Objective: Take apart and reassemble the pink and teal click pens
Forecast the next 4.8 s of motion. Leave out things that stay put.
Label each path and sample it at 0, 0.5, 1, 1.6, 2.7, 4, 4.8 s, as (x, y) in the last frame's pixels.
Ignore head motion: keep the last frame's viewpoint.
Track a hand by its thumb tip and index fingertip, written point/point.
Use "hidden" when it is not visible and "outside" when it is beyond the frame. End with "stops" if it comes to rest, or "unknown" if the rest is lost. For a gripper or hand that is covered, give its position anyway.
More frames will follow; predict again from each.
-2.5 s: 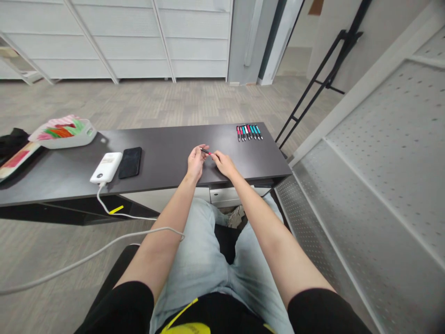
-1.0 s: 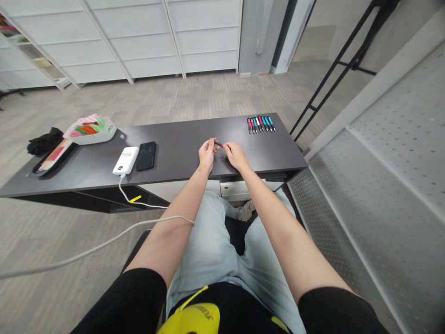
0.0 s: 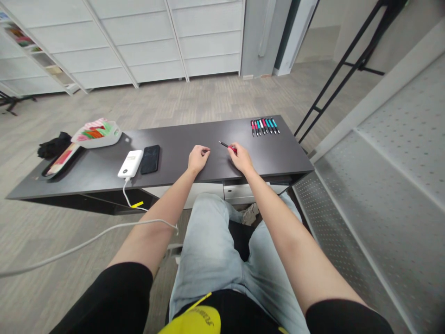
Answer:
black pen grip section: (224, 144) (225, 142) (224, 146) (223, 147) (223, 148) (200, 143) (207, 149)
left hand: (210, 152)/(207, 150) (216, 147)/(212, 144) (223, 138)/(224, 145) (225, 140)/(222, 145) (223, 136)/(221, 146) (208, 139)/(205, 139) (224, 155)/(219, 150)

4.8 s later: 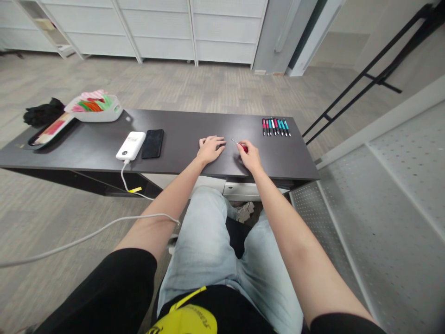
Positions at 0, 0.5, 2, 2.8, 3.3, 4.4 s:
left hand: (232, 150)/(227, 145) (224, 151)/(223, 146) (227, 147)/(226, 148) (224, 150)/(225, 144) (224, 151)/(226, 149) (224, 144)/(226, 146)

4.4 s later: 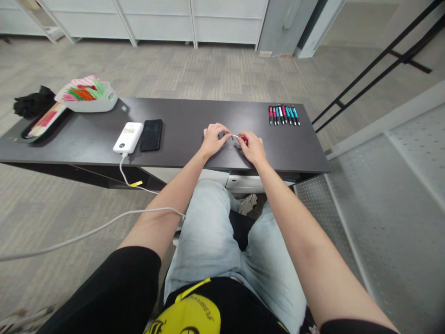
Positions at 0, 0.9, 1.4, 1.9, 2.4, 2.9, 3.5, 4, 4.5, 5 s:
left hand: (228, 135)/(229, 137) (233, 142)/(232, 143) (225, 137)/(226, 130) (223, 134)/(225, 133) (207, 141)/(208, 133) (207, 140)/(205, 130) (209, 140)/(205, 131) (207, 140)/(205, 130) stops
right hand: (237, 138)/(236, 139) (243, 139)/(239, 134) (239, 140)/(234, 140) (238, 141)/(234, 134) (242, 135)/(238, 136) (248, 135)/(246, 137) (245, 132)/(243, 132) (254, 134)/(253, 134) (250, 136)/(252, 135) (272, 142)/(271, 136)

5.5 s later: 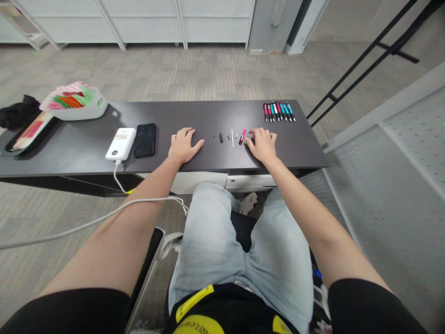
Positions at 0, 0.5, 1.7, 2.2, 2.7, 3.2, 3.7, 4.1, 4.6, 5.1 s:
pink pen barrel: (243, 136) (249, 135) (243, 134) (256, 126) (252, 127) (251, 124) (230, 139) (227, 143) (226, 143) (204, 133)
small white clicker piece: (236, 135) (236, 135) (236, 135) (236, 135) (236, 135) (239, 131) (216, 137) (219, 140) hidden hidden
left hand: (201, 141)/(197, 131) (200, 140)/(197, 131) (201, 140)/(199, 131) (199, 140)/(198, 131) (234, 131)/(231, 127) (236, 133)/(236, 136) (218, 137)/(213, 137) (220, 139)/(213, 139) (230, 147)/(222, 143) (210, 129)/(209, 131)
right hand: (249, 138)/(247, 135) (251, 140)/(251, 139) (249, 138)/(245, 137) (252, 131)/(249, 125) (250, 132)/(246, 127) (248, 131)/(247, 127) (230, 144)/(225, 143) (230, 147)/(224, 144) (228, 147)/(221, 145) (234, 144)/(232, 143)

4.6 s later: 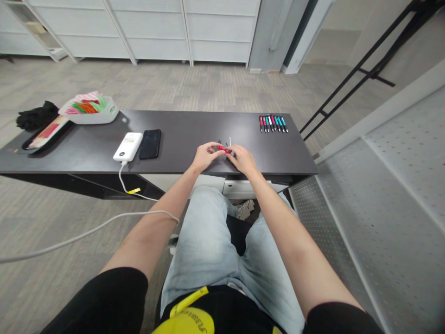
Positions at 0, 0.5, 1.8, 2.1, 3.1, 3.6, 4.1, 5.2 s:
pink pen barrel: (224, 149) (204, 140) (220, 146) (221, 148) (224, 152) (223, 151) (223, 152) (218, 147)
left hand: (227, 152)/(220, 149) (210, 136)/(209, 138) (226, 148)/(224, 148) (225, 149)/(225, 150) (224, 154)/(228, 154) (224, 153)/(228, 153) (224, 154)/(228, 154) (219, 148)/(222, 147)
right hand: (226, 153)/(220, 151) (232, 150)/(230, 149) (239, 152)/(245, 153) (242, 148)/(246, 149) (232, 150)/(239, 151) (228, 151)/(235, 151) (225, 151)/(234, 155) (228, 146)/(233, 147)

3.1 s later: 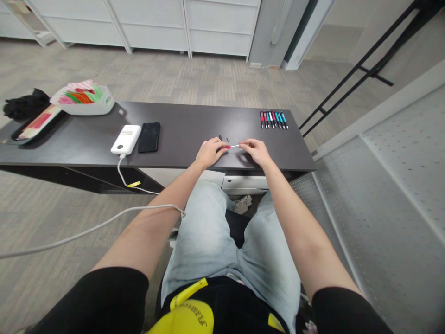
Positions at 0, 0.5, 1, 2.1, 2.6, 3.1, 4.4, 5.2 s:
pink pen barrel: (224, 148) (224, 146) (223, 147) (218, 142) (221, 144) (221, 143) (222, 144) (214, 136)
white ink refill: (235, 146) (233, 145) (232, 147) (227, 136) (231, 140) (231, 140) (231, 140) (221, 128)
small pen spring: (227, 139) (227, 139) (227, 139) hidden (243, 135) (240, 136) (237, 137) (223, 123)
left hand: (224, 149)/(229, 149) (224, 148)/(228, 148) (225, 149)/(228, 150) (219, 143)/(223, 142) (221, 145)/(224, 145) (221, 145)/(224, 146) (221, 146)/(224, 146) (213, 137)/(217, 136)
right hand: (232, 145)/(239, 146) (229, 146)/(236, 146) (226, 146)/(234, 150) (229, 142)/(234, 142) (240, 128)/(245, 133) (237, 131)/(242, 135) (233, 134)/(241, 136) (223, 143)/(226, 138)

